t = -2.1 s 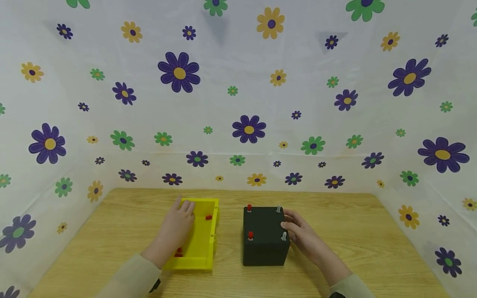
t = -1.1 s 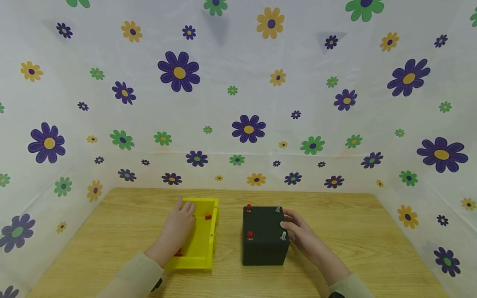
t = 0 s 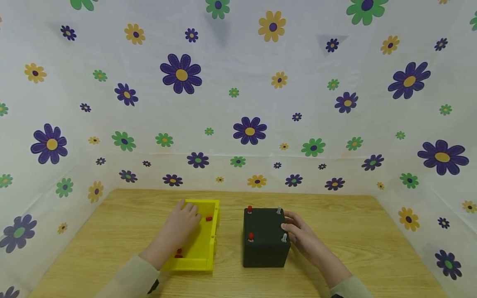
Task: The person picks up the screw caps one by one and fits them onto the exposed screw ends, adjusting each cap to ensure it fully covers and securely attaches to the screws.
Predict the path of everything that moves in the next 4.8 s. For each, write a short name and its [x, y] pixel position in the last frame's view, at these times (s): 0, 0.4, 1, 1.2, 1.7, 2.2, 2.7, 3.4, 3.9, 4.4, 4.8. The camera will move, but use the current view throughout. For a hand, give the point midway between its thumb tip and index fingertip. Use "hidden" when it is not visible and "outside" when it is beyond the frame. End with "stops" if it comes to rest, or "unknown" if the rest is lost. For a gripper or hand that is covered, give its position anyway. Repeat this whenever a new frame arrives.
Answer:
small red screw cap: hidden hidden hidden hidden [209, 219] [216, 216] [222, 216] [230, 217] hidden hidden hidden
left hand: [188, 217] [193, 216] [201, 213] [203, 212] [206, 211] [213, 211] [219, 211] [226, 209] [231, 210] [238, 210] [241, 211]

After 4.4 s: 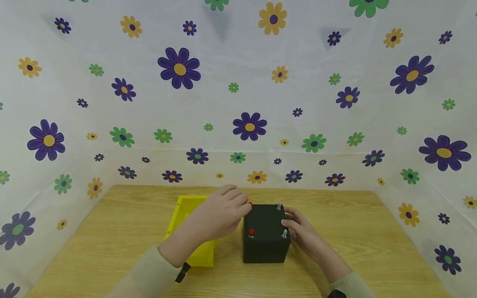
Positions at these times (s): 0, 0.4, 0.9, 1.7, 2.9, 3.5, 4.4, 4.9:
left hand: [238, 206] [241, 208] [247, 211] [256, 214] [265, 217] [268, 216] [274, 218] [278, 219]

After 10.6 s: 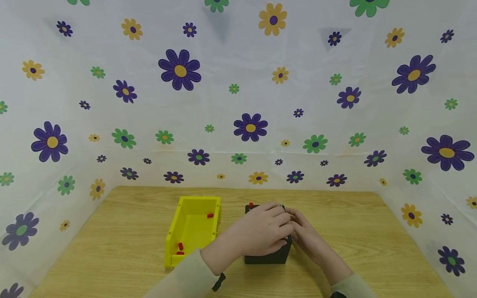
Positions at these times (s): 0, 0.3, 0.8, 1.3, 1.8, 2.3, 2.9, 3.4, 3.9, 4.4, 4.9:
left hand: [278, 230] [277, 230] [276, 232] [272, 230] [262, 230] [254, 228] [246, 226] [239, 224] [234, 224] [229, 224] [220, 224]

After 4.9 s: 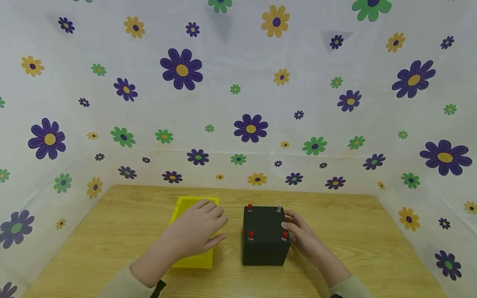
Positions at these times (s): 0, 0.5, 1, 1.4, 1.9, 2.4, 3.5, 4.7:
left hand: [219, 225] [210, 226] [204, 223] [197, 225] [193, 226] [189, 227] [186, 231] [184, 236]

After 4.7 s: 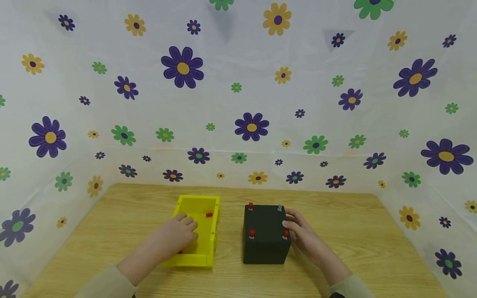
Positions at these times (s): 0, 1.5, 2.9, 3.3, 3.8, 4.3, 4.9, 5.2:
left hand: [185, 235] [182, 237] [184, 230] [186, 225] [190, 220] [193, 217] [197, 216] [201, 214]

